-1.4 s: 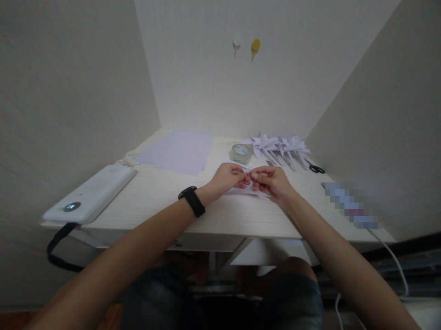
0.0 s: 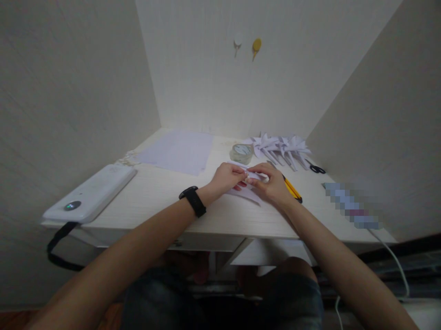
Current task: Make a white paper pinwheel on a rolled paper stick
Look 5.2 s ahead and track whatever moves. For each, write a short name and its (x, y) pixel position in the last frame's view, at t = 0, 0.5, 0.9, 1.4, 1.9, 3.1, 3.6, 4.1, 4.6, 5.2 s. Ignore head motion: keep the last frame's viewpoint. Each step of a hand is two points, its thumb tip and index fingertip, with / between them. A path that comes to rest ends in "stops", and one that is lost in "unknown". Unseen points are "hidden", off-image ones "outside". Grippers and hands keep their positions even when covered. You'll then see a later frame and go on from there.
white paper pinwheel sheet: (246, 187) (248, 186) (248, 185) (248, 184) (243, 183) (243, 196) (239, 193) (235, 183) (231, 185) (231, 185)
left hand: (248, 176)/(249, 179) (247, 176)/(250, 178) (252, 177)/(252, 178) (249, 176)/(250, 179) (240, 169)/(241, 167) (245, 179)/(246, 175) (240, 178)/(245, 179) (237, 179)/(240, 167) (237, 178)/(238, 162) (238, 178)/(239, 163)
right hand: (246, 179)/(247, 173) (246, 178)/(248, 173) (249, 175)/(248, 166) (253, 173)/(252, 169) (258, 180)/(257, 173) (267, 193)/(261, 185) (260, 194)/(255, 185) (245, 191)/(241, 183) (241, 188)/(241, 181) (242, 188)/(241, 181)

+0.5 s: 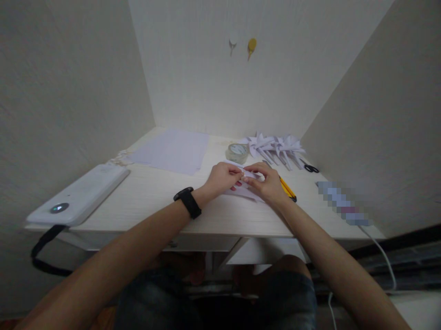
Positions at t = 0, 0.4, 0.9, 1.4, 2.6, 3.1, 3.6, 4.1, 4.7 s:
white paper pinwheel sheet: (243, 186) (243, 185) (243, 184) (238, 183) (238, 196) (234, 193) (230, 183) (226, 185) (227, 185)
left hand: (243, 176)/(245, 178) (247, 177)/(247, 178) (245, 176)/(245, 179) (235, 169)/(237, 167) (240, 179)/(241, 175) (235, 178)/(240, 179) (232, 179)/(235, 167) (232, 178)/(233, 162) (233, 178)/(234, 163)
right hand: (241, 178)/(243, 173) (244, 175)/(243, 166) (248, 173)/(247, 169) (253, 180)/(252, 173) (261, 193)/(256, 185) (255, 193)/(250, 185) (240, 191)/(237, 183) (237, 188)/(236, 181) (237, 188)/(236, 181)

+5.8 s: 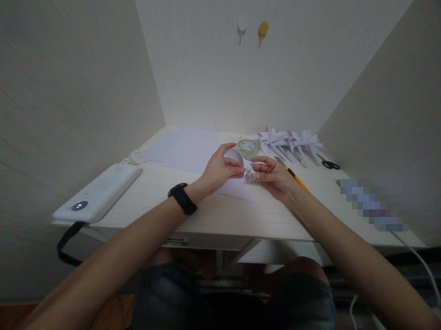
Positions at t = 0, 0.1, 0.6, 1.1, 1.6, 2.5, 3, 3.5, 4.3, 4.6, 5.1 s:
left hand: (244, 172)/(237, 146) (244, 170)/(234, 145) (245, 171)/(235, 147) (249, 173)/(240, 150) (247, 173)/(242, 153) (250, 180)/(247, 162) (246, 178)/(244, 162) (245, 175)/(241, 159) (244, 176)/(240, 163) (242, 176)/(239, 165) (231, 159)/(233, 152)
right hand: (255, 177)/(254, 160) (255, 177)/(253, 160) (253, 179)/(251, 161) (247, 176)/(249, 164) (247, 173)/(250, 168) (248, 185)/(246, 173) (244, 186)/(247, 173) (243, 181)/(246, 170) (246, 182)/(244, 175) (243, 183)/(243, 176) (248, 182)/(246, 173)

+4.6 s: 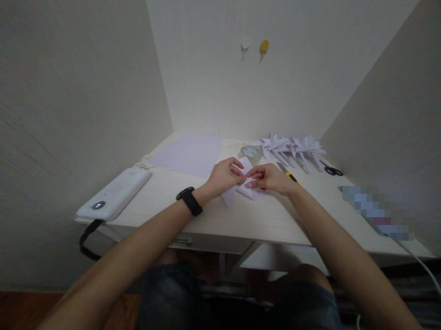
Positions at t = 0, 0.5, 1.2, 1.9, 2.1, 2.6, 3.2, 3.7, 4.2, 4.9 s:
left hand: (245, 180)/(242, 169) (234, 164)/(237, 157) (235, 165)/(241, 164) (240, 174)/(242, 169) (240, 176)/(242, 168) (240, 178)/(244, 169) (240, 179)/(244, 169) (241, 180)/(244, 169) (240, 175)/(244, 166) (240, 171)/(241, 163)

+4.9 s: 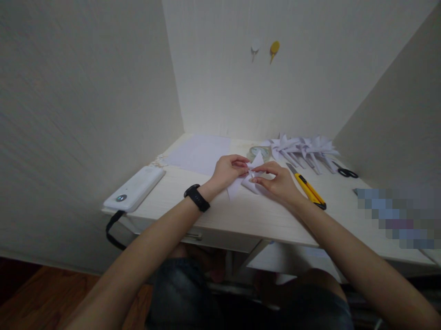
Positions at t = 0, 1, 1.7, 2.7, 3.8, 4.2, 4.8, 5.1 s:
left hand: (249, 171)/(250, 162) (249, 170)/(249, 162) (249, 170)/(249, 161) (251, 175)/(251, 163) (255, 175)/(255, 164) (257, 178)/(254, 164) (255, 175)/(245, 161) (255, 183)/(246, 166)
right hand: (252, 179)/(252, 172) (252, 178)/(252, 173) (253, 178)/(256, 171) (253, 178)/(256, 170) (256, 176)/(261, 171) (255, 178)/(261, 170) (255, 174)/(259, 164) (252, 182)/(247, 171)

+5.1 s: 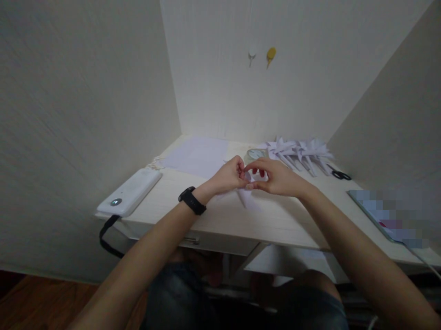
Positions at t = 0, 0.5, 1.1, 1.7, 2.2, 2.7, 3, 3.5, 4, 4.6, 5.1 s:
white paper pinwheel sheet: (247, 184) (249, 188) (250, 184) (244, 184) (242, 192) (244, 194) (247, 190) (249, 189) (252, 190) stops
left hand: (253, 186)/(243, 169) (252, 187)/(243, 174) (236, 163)/(225, 174) (231, 174)/(234, 169) (237, 178)/(238, 176) (242, 174)/(240, 177) (243, 172)/(243, 176) (246, 175)/(249, 172) (249, 176)/(253, 175) (253, 184)/(257, 180) (254, 184)/(259, 180)
right hand: (249, 185)/(245, 174) (253, 187)/(253, 184) (261, 181)/(258, 183) (254, 186)/(253, 186) (248, 196)/(248, 192) (251, 199)/(249, 198) (255, 191)/(251, 188) (255, 192)/(254, 186) (257, 196)/(257, 191) (258, 199)/(256, 190) (256, 195)/(258, 188)

